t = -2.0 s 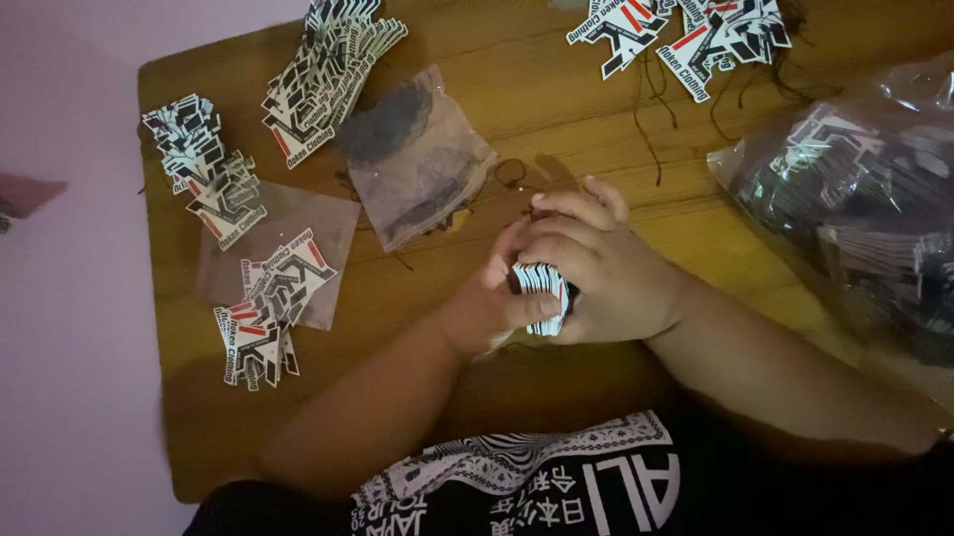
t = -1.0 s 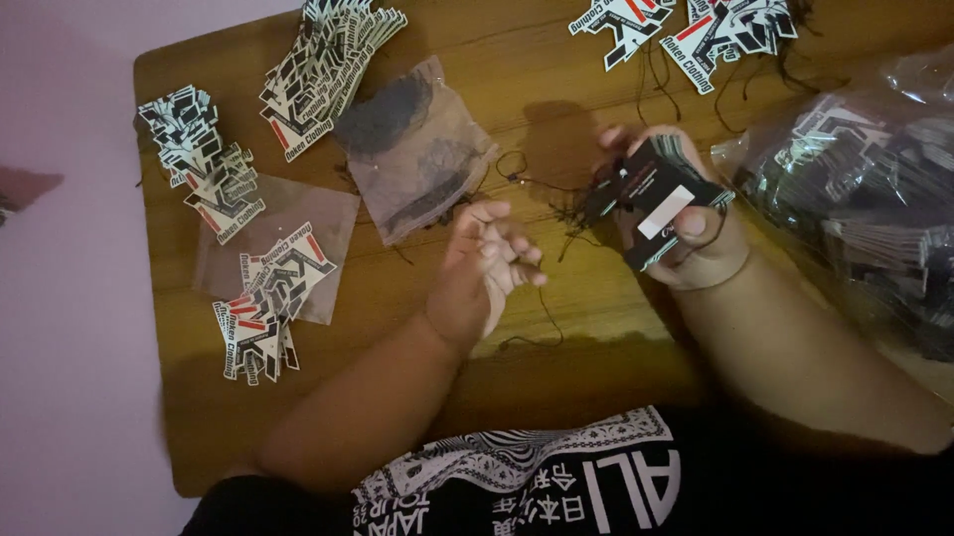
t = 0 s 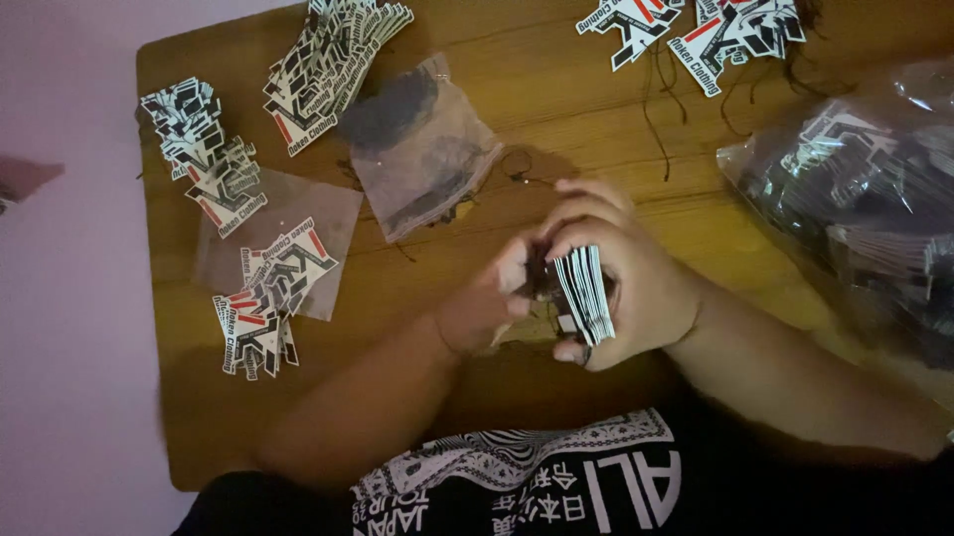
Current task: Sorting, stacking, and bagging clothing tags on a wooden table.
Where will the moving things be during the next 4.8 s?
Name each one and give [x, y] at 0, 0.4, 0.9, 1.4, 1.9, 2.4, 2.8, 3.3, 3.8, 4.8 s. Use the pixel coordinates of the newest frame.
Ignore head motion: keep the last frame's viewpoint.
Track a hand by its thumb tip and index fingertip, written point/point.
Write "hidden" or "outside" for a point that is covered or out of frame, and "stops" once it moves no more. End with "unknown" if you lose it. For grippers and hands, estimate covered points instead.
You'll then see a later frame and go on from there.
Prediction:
thick stack of printed clothing tags: [581, 295] [553, 322] [541, 320] [532, 312] [539, 269] [546, 275] [548, 273] [548, 273] [537, 265] [541, 267]
loose bunch of printed clothing tags: [724, 40] [724, 40] [724, 40] [724, 40] [724, 40] [724, 40] [729, 38] [739, 35] [781, 59] outside
left hand: [537, 304]/[571, 246] [545, 316]/[582, 246] [558, 326]/[585, 275] [559, 311]/[581, 277] [556, 278]/[571, 263] [567, 286]/[581, 269] [567, 290]/[582, 268] [567, 295]/[582, 270] [547, 268]/[573, 263] [553, 277]/[573, 264]
right hand: [559, 359]/[547, 258] [520, 331]/[531, 283] [527, 298]/[518, 279] [520, 306]/[508, 268] [646, 141]/[677, 89] [773, 11]/outside [715, 29]/[793, 21] [740, 28]/[786, 33] [800, 52]/[832, 51] outside

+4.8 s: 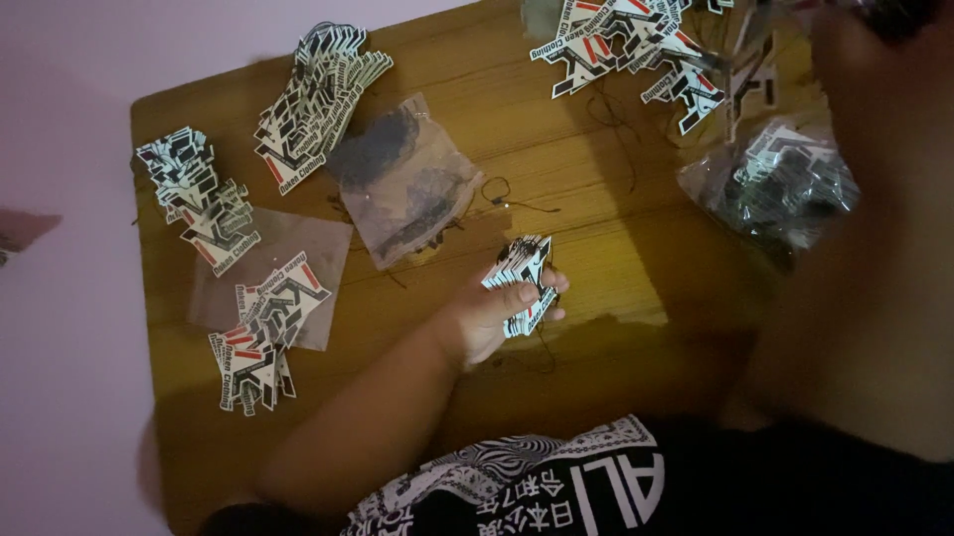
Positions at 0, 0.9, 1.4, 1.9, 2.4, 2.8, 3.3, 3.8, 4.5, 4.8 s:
thick stack of printed clothing tags: [522, 283] [474, 250] [490, 265] [512, 290] [496, 315] [511, 334] [535, 400] [541, 443] [521, 358] [504, 315]
loose bunch of printed clothing tags: [857, 12] [633, 168] [607, 176] [574, 187] [531, 202] [525, 202] [506, 223] [515, 213] [566, 145] [496, 201]
left hand: [534, 292]/[552, 279] [473, 259]/[492, 233] [483, 260]/[524, 237] [508, 284]/[556, 279] [484, 327]/[542, 287] [497, 351]/[574, 332] [496, 410]/[545, 409] [473, 477]/[536, 476] [481, 380]/[526, 306] [504, 333]/[561, 304]
right hand: outside/[839, 2] [685, 182]/[702, 135] unknown

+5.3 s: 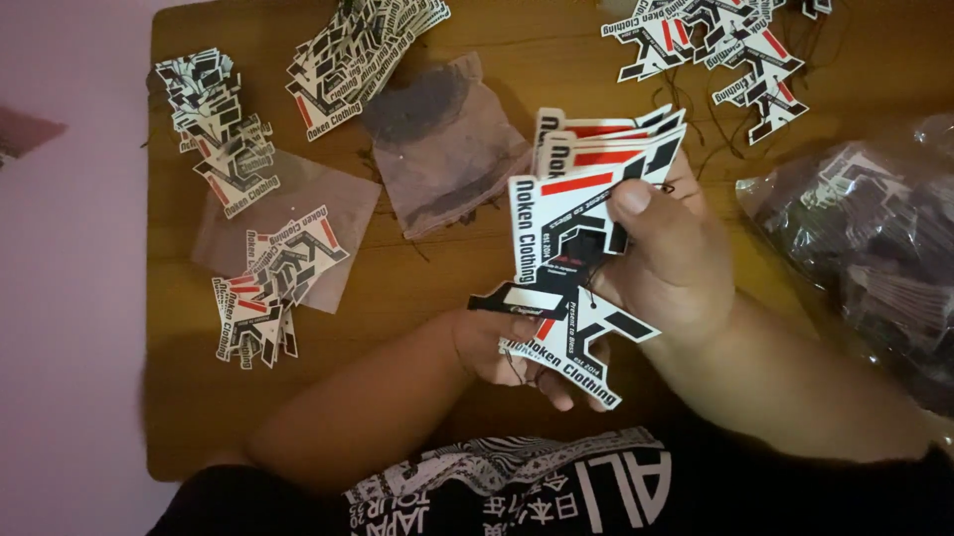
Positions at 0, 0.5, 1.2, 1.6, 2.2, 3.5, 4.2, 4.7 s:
thick stack of printed clothing tags: [549, 345] [549, 349] [561, 352] [564, 341] [567, 338] [507, 240] [511, 233] [541, 280]
loose bunch of printed clothing tags: [589, 194] [562, 205] [566, 176] [593, 150] [710, 56] [560, 162] [556, 154] [569, 136]
left hand: [538, 331]/[604, 343] [533, 350]/[602, 347] [542, 357]/[597, 353] [542, 361]/[606, 355] [537, 361]/[599, 359] [565, 275]/[544, 233] [554, 268]/[554, 236] [528, 292]/[580, 272]
right hand: [618, 189]/[595, 134] [589, 207]/[587, 151] [590, 168]/[575, 131] [618, 134]/[580, 98] [776, 25]/[746, 21] [568, 172]/[599, 174] [561, 179]/[584, 160] [597, 134]/[596, 118]

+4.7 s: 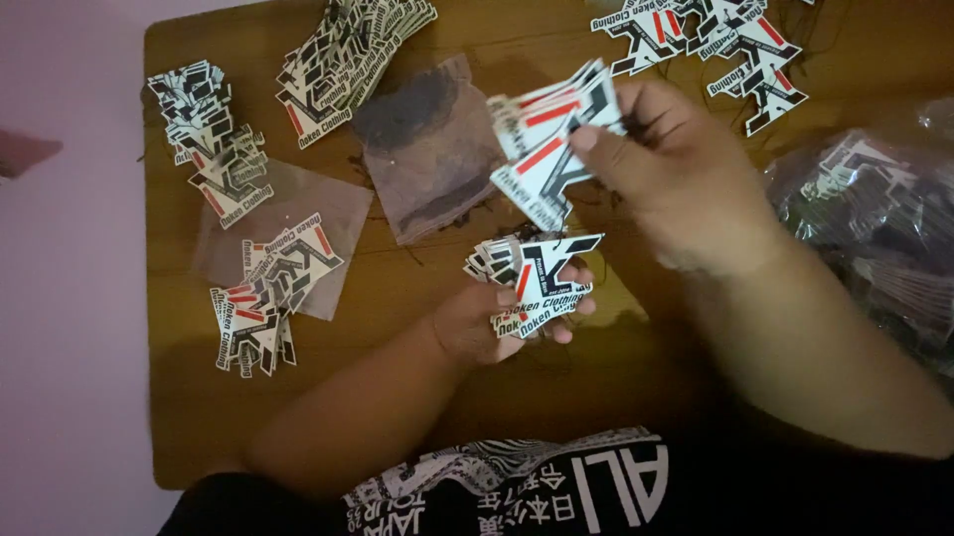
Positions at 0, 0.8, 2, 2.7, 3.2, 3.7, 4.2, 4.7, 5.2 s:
thick stack of printed clothing tags: [532, 283] [509, 277] [508, 289] [551, 270] [528, 229] [505, 240] [510, 236] [516, 232] [532, 237]
loose bunch of printed clothing tags: [552, 138] [521, 248] hidden hidden hidden hidden hidden hidden hidden
left hand: [518, 296]/[572, 274] [479, 271]/[548, 233] [502, 262]/[516, 210] [545, 307]/[531, 229] [524, 267]/[505, 224] [503, 264]/[495, 236] [530, 266]/[513, 215] [519, 270]/[480, 203] [557, 270]/[514, 202]
right hand: [579, 135]/[578, 119] [531, 236]/[522, 222] [490, 312]/[460, 250] [599, 275]/[535, 244] [546, 301]/[503, 153] [521, 353]/[477, 192] [524, 339]/[477, 176] [546, 267]/[510, 204] [570, 258]/[528, 219]

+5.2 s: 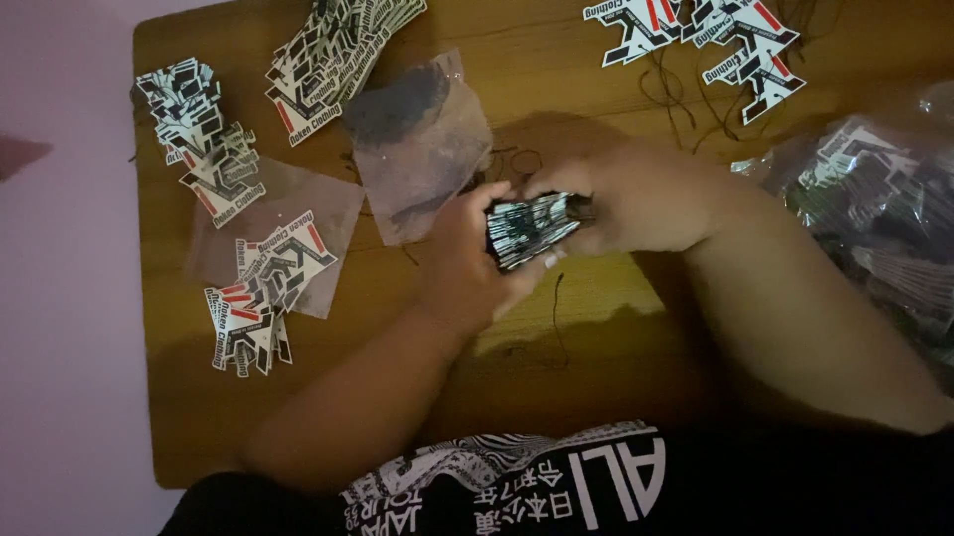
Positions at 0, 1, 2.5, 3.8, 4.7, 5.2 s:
thick stack of printed clothing tags: [531, 228] [529, 220] [499, 227] [550, 243] [582, 310] outside
left hand: [556, 260]/[513, 193] [535, 253]/[478, 189] [513, 249]/[498, 220] [545, 281]/[533, 223] [575, 342]/[541, 270] [577, 349]/[582, 285]
right hand: [569, 248]/[526, 209] [559, 233]/[539, 186] [539, 295]/[477, 179] [599, 280]/[571, 237] [617, 360]/[609, 300] outside

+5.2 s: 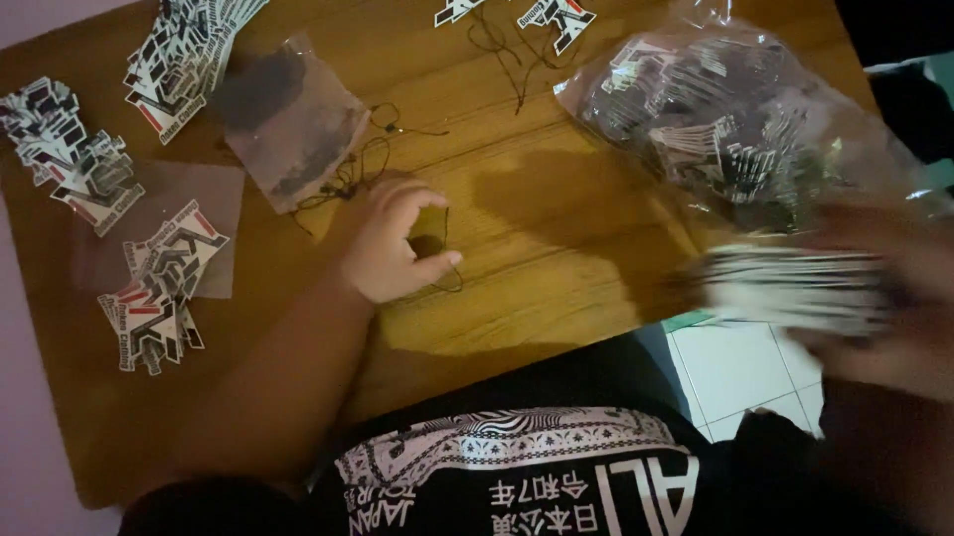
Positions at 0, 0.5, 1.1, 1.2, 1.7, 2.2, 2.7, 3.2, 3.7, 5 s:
thick stack of printed clothing tags: [790, 287] [749, 252] [707, 216] [673, 216] [580, 226] [595, 230] [629, 214] [611, 176] [607, 176] [600, 161]
large clear plastic bag of tags: [730, 134] [730, 134] [706, 142] [699, 146] [657, 135] [663, 142] [647, 154] [642, 142] stops
left hand: [453, 257]/[443, 201] [456, 242]/[450, 205] [459, 240]/[458, 215] [460, 236]/[456, 220] [544, 266]/[530, 238] [550, 239]/[540, 249] [638, 306]/[614, 319] [656, 303]/[628, 314] [638, 298]/[617, 308] [640, 308]/[621, 285]

